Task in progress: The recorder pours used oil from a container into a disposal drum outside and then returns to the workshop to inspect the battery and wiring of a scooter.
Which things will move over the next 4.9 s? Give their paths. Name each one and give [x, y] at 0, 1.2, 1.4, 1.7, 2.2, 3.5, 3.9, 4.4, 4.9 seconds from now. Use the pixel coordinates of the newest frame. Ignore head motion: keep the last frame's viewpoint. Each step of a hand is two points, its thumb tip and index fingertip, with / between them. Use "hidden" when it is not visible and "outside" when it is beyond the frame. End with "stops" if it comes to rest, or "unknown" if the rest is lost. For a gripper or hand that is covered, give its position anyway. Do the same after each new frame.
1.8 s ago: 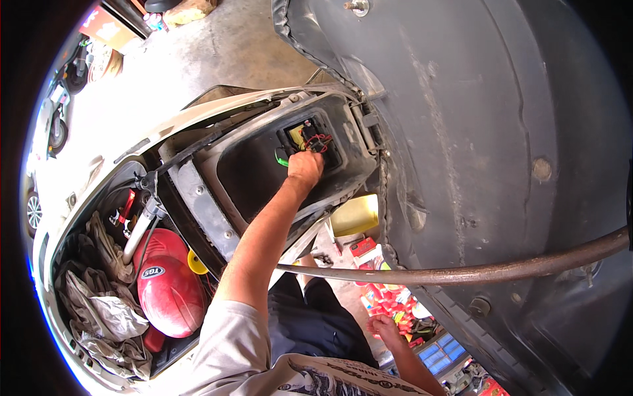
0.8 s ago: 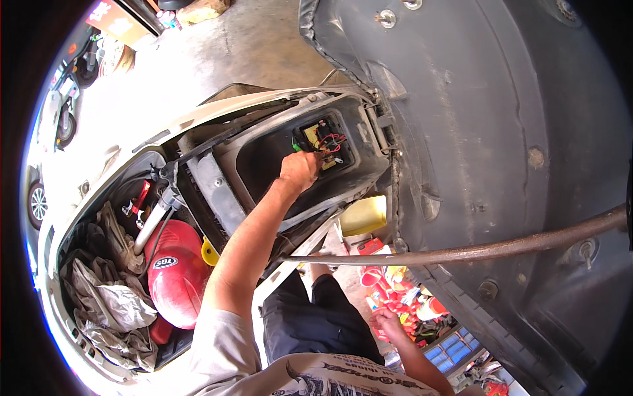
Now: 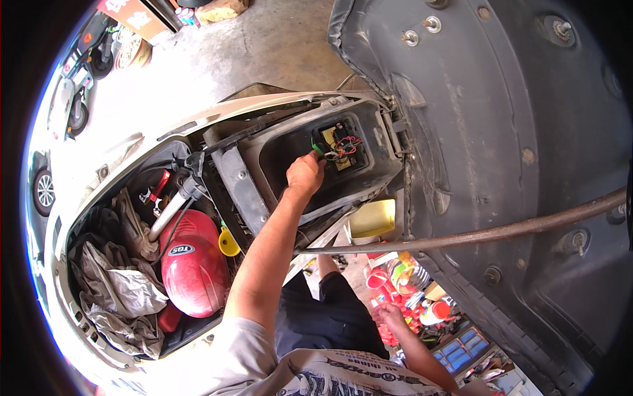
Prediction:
black wire with white connector: hidden [283, 141] [286, 136] [301, 131] [297, 132] [314, 125] [323, 124] [339, 124] [333, 130]
left hand: [323, 162]/[318, 159] [292, 139]/[296, 140] [299, 143]/[299, 143] [311, 146]/[310, 147] [309, 144]/[312, 144] [315, 147]/[315, 144] [317, 137]/[319, 139] [327, 136]/[322, 138] [333, 134]/[325, 137]

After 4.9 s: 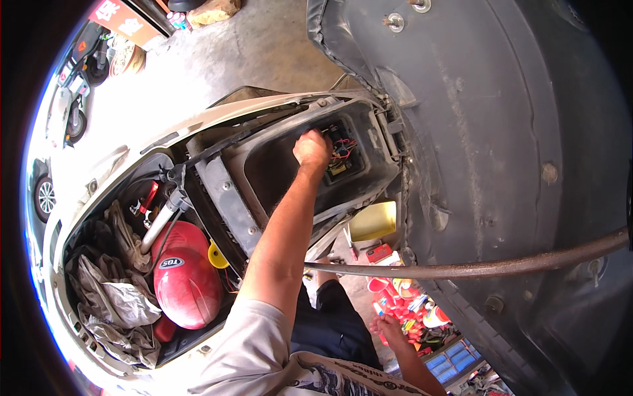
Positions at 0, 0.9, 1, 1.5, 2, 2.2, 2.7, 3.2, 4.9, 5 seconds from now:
black wire with white connector: [326, 133] [328, 130] [328, 130] [328, 132] [329, 131] [329, 130] [329, 131] [328, 130] [321, 121] [318, 121]
left hand: [327, 137]/[319, 140] [324, 138]/[319, 140] [324, 137]/[319, 139] [324, 138]/[317, 140] [321, 137]/[318, 140] [325, 137]/[319, 138] [326, 138]/[319, 139] [321, 135]/[319, 140] [311, 147]/[310, 142] [308, 144]/[308, 139]

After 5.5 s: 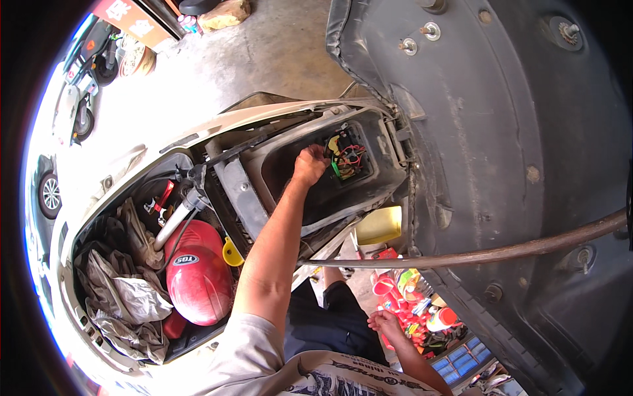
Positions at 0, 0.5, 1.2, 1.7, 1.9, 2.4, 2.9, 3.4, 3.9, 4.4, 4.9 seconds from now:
black wire with white connector: [342, 128] [343, 133] [349, 128] [357, 134] stops
left hand: [327, 162]/[324, 154] [323, 148]/[323, 140] [334, 157]/[330, 146] [329, 161]/[324, 148] [326, 165]/[321, 154] [322, 175]/[322, 169] [374, 296]/[390, 280] unknown
right hand: [376, 318]/[372, 316] [377, 318]/[373, 316] [378, 317]/[374, 316] [377, 317]/[372, 315] [376, 316]/[371, 315] [374, 315]/[369, 314] [372, 310]/[368, 308] [370, 312]/[366, 311] [368, 309]/[363, 308] [365, 307]/[360, 305] [365, 305]/[361, 303]

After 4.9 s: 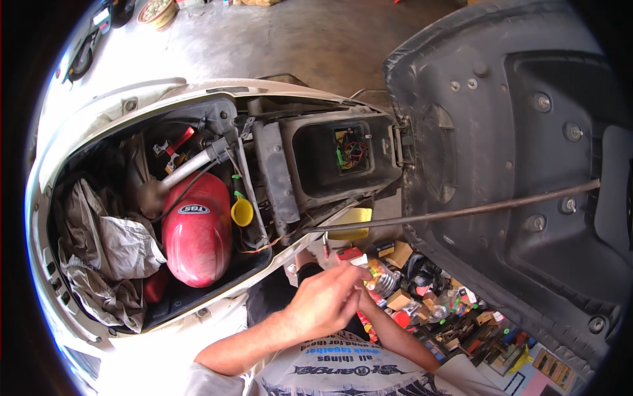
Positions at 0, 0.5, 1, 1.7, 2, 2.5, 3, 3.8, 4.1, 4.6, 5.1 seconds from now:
black wire with white connector: [367, 137] [367, 137] [367, 137] [353, 131] [356, 131] [368, 135] [368, 135] [368, 135] [368, 135] [361, 158] [329, 143]
left hand: [355, 294]/[367, 278] [343, 250]/[349, 240] [345, 170]/[348, 165] [336, 148]/[345, 138] [333, 147]/[342, 139] [337, 167]/[345, 157] [338, 165]/[345, 156] [339, 169]/[344, 165] [343, 149]/[342, 143] [344, 162]/[348, 157] [325, 149]/[329, 145]
right hand: [342, 288]/[338, 286] [344, 294]/[339, 292] [344, 300]/[340, 299] [346, 310]/[342, 308] unknown

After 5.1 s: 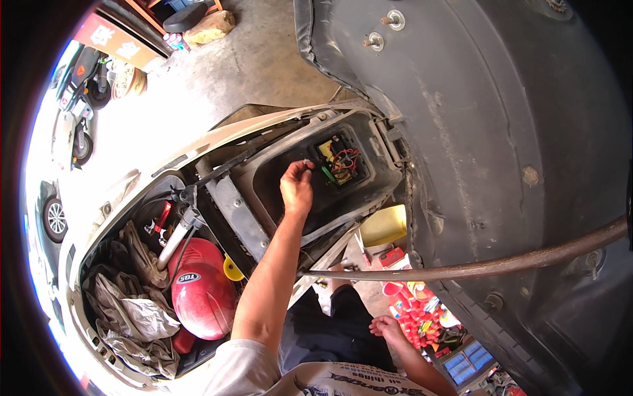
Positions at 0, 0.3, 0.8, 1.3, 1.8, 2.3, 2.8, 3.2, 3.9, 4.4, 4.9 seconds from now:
black wire with white connector: [306, 166] [310, 153] [346, 159] [344, 160] hidden hidden hidden hidden hidden hidden hidden
left hand: [308, 172]/[310, 167] [312, 168]/[314, 161] [338, 171]/[336, 162] [334, 176]/[333, 163] [301, 239]/[302, 228] [318, 303]/[322, 298] [325, 326]/[330, 319] [349, 330]/[350, 325] [382, 307]/[382, 303] [414, 334]/[413, 332] [408, 355]/[407, 353]
right hand: [377, 323]/[373, 322] [378, 322]/[373, 322] [380, 321]/[376, 321] [381, 321]/[377, 320] [395, 305]/[390, 303] [404, 304]/[400, 302] [339, 348]/[336, 345] [281, 366]/[276, 365] [318, 348]/[316, 345] [343, 378]/[343, 375] [309, 374]/[310, 371]

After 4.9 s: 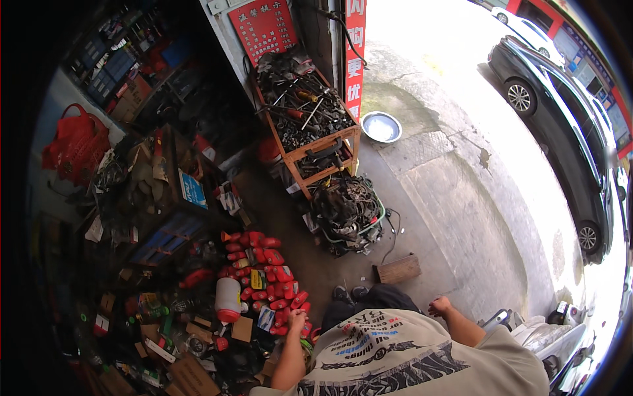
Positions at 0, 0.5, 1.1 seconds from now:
left hand: [305, 313]/[304, 310] [309, 296]/[310, 293] [384, 146]/[383, 145]
right hand: [431, 304]/[428, 306] [422, 296]/[424, 297] [462, 201]/[460, 203]

